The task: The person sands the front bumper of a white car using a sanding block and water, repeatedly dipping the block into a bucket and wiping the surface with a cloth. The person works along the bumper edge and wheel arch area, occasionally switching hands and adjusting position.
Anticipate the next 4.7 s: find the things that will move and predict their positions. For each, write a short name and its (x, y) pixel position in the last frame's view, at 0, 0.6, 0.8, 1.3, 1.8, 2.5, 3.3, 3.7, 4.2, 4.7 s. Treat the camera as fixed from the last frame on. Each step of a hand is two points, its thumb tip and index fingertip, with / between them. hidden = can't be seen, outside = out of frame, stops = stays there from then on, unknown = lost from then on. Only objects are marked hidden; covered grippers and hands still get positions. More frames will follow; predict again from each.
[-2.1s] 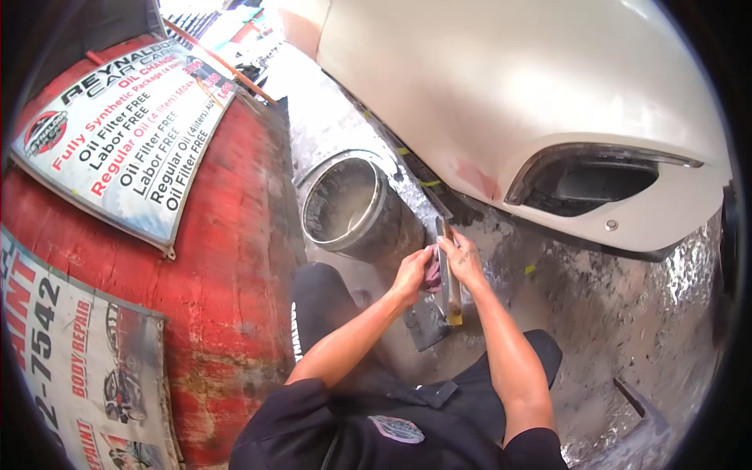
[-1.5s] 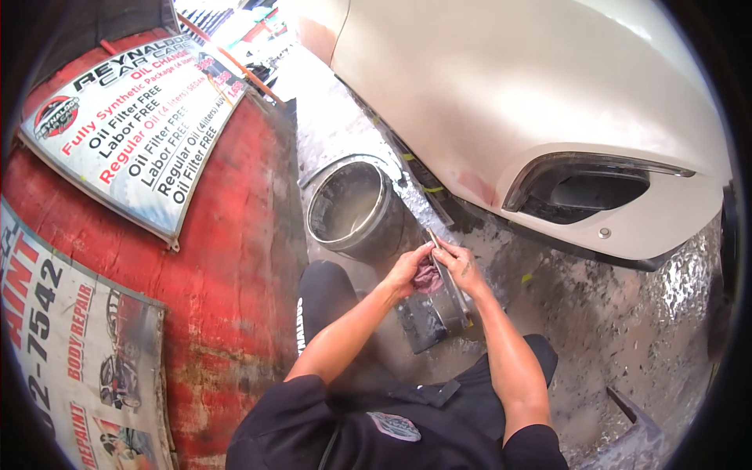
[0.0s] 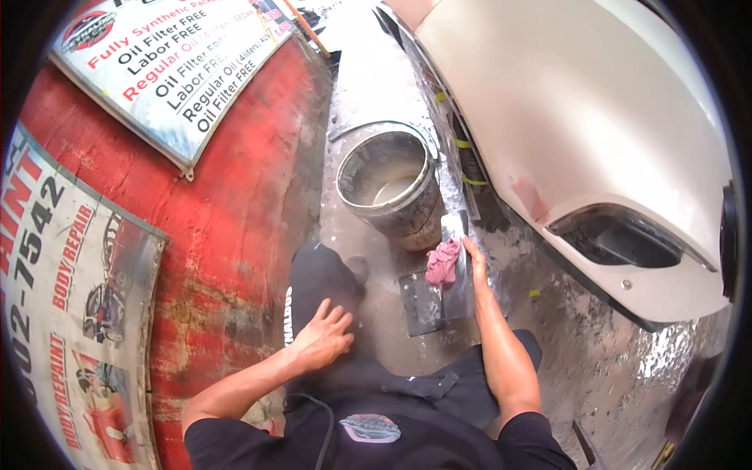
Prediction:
sanding block wrapped in sandpaper: (456, 261) (458, 267) (449, 235) (418, 190) (429, 225) (419, 211) (430, 184) (424, 182) (417, 194) (407, 165)
pink cloth: (442, 263) (440, 267) (426, 239) hidden hidden (416, 219) (392, 194) (389, 210) (388, 219) (395, 178)
grey water bucket: (390, 186) (390, 186) (390, 186) (390, 186) (385, 179) (386, 173) (387, 173) (380, 171) (406, 181) (397, 161)
left hand: (341, 351)/(346, 338) (370, 335)/(380, 320) (250, 279)/(359, 294) (411, 209)/(417, 193) (383, 201)/(374, 200) (387, 205)/(379, 194) (384, 217)/(390, 211) (378, 171)/(379, 146) (380, 146)/(396, 137) (358, 125)/(371, 115)
right hand: (463, 239)/(447, 238) (464, 246)/(453, 243) (449, 221)/(458, 205) (401, 196)/(415, 171) (429, 202)/(436, 194) (419, 189)/(424, 176) (427, 168)/(447, 155) (413, 181)/(437, 166) (403, 188)/(420, 184) (400, 168)/(402, 165)

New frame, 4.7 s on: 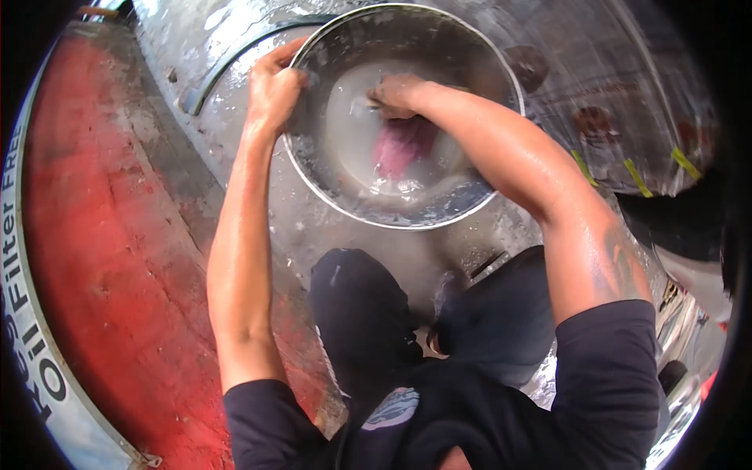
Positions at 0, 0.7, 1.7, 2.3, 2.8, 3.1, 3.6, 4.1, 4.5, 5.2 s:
sanding block wrapped in sandpaper: (394, 103) (465, 147) (403, 305) (437, 333) hidden hidden hidden hidden hidden outside
pink cloth: (402, 146) (430, 142) hidden hidden hidden hidden hidden hidden hidden hidden
grey water bucket: (402, 117) (377, 72) stops
dark sandpaper sheet: (484, 266) (484, 266) (498, 278) (622, 355) hidden hidden hidden hidden hidden outside
left hand: (300, 80)/(316, 40) (400, 183)/(395, 151) (383, 281)/(377, 274) (420, 299)/(399, 266) unknown
right hand: (386, 115)/(379, 105) (410, 60)/(416, 39) (509, 260)/(507, 251) (657, 329)/(657, 306) unknown

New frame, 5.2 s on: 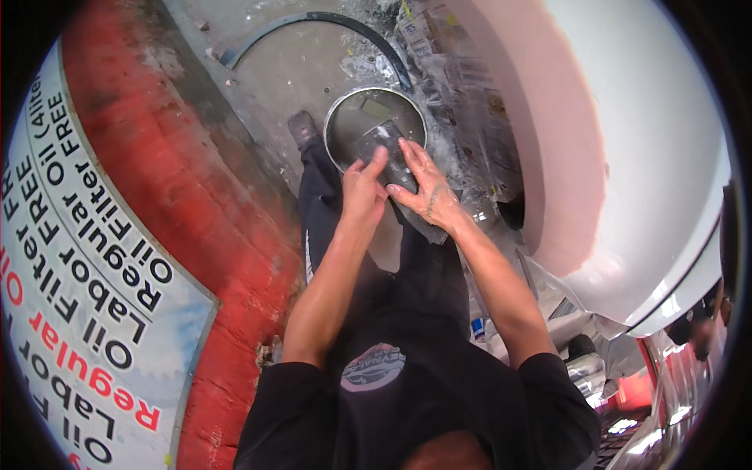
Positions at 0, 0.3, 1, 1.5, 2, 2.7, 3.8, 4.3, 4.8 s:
sanding block wrapped in sandpaper: (388, 162) (380, 161) (373, 161) (369, 162) (369, 154) (377, 168) outside (452, 14) (473, 14)
dark sandpaper sheet: (390, 164) (381, 163) (351, 127) (369, 162) (373, 153) (378, 171) outside (455, 1) (481, 5)
left hand: (381, 151)/(382, 147) (379, 149)/(376, 136) (343, 126)/(330, 111) (370, 153)/(365, 147) (378, 148)/(364, 147) (365, 138)/(366, 142) outside outside outside
right hand: (391, 190)/(403, 140) (374, 170)/(392, 130) (367, 179)/(383, 144) (373, 190)/(385, 152) (387, 150)/(388, 145) (377, 150)/(380, 137) unknown

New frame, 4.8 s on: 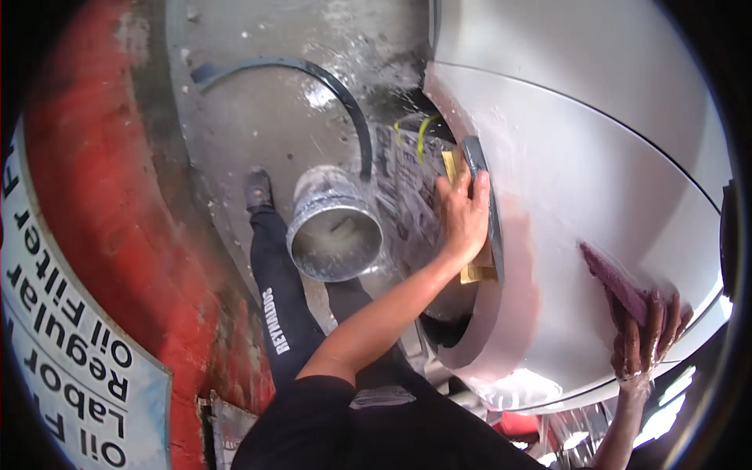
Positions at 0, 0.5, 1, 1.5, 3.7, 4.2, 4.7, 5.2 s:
sanding block wrapped in sandpaper: (479, 214) (459, 168) (432, 116) (459, 164) (454, 161) (430, 128) (448, 149) (445, 141)
pink cloth: (619, 286) (620, 294) (624, 290) (621, 303) (622, 308) (625, 302) (630, 312) (627, 311)
dark sandpaper sheet: (491, 209) (467, 162) (436, 104) (470, 157) (462, 154) (435, 114) (455, 140) (451, 130)
left hand: (481, 175)/(468, 165) (449, 114)/(443, 111) (411, 71)/(415, 81) (453, 120)/(442, 110) (433, 102)/(434, 109) (424, 90)/(427, 98) (429, 93)/(428, 98) (421, 87)/(424, 95)
right hand: (631, 327)/(637, 306) (631, 324)/(634, 309) (639, 315)/(643, 309) (629, 341)/(642, 322) (628, 342)/(640, 327) (630, 336)/(645, 320) (621, 344)/(639, 327) (618, 346)/(639, 326)

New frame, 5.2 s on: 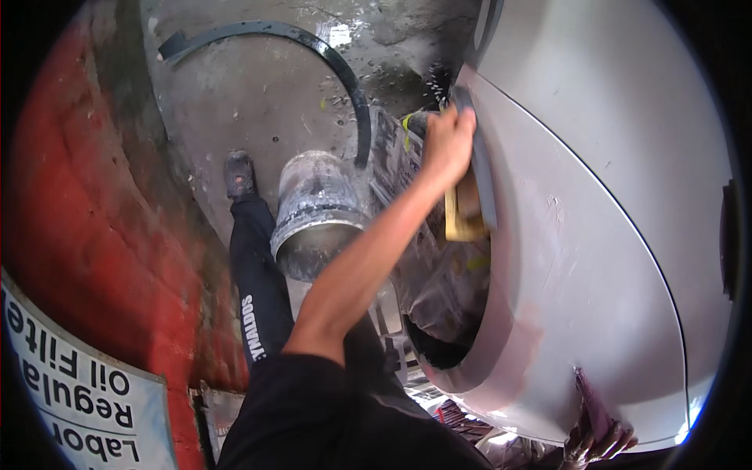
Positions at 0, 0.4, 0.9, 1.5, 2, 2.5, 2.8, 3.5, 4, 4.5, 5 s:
sanding block wrapped in sandpaper: (472, 174) (471, 164) (476, 184) (471, 158) (458, 149) (461, 129) (454, 141) (471, 185) (458, 143) (484, 206) (454, 137)
dark sandpaper sheet: (482, 162) (479, 152) (487, 179) (482, 146) (469, 130) (471, 116) (464, 127) (483, 179) (470, 130) (500, 202) (465, 123)
left hand: (459, 101)/(458, 108) (460, 99)/(459, 108) (466, 112)/(461, 117) (465, 84)/(464, 94) (456, 83)/(453, 95) (456, 77)/(453, 91) (455, 88)/(455, 95) (473, 127)/(468, 118) (471, 103)/(464, 96) (494, 146)/(481, 127) (460, 94)/(458, 92)

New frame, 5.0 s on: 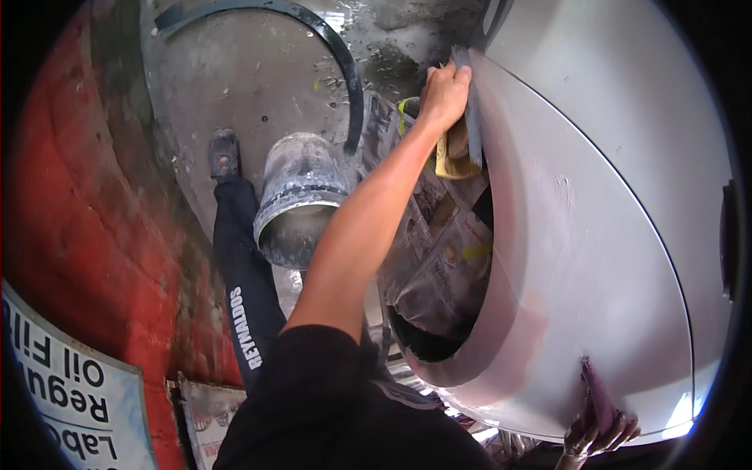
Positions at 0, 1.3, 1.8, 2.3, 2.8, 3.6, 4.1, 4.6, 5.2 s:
sanding block wrapped in sandpaper: (461, 123) (456, 145) (463, 133) (483, 221) (476, 296) (476, 293) (484, 183) (470, 136) (480, 311)
pink cloth: hidden hidden hidden (597, 379) (607, 367) (605, 361) (605, 370) (604, 364) (602, 363)
dark sandpaper sheet: (472, 112) (469, 140) (475, 122) (497, 215) (488, 299) (489, 294) (500, 174) (483, 122) (492, 313)
left hand: (472, 81)/(468, 81) (465, 89)/(463, 91) (472, 87)/(464, 90) (501, 171)/(486, 156) (508, 252)/(492, 203) (508, 255)/(497, 215) (496, 124)/(481, 109) (470, 86)/(468, 92) (504, 277)/(495, 233)

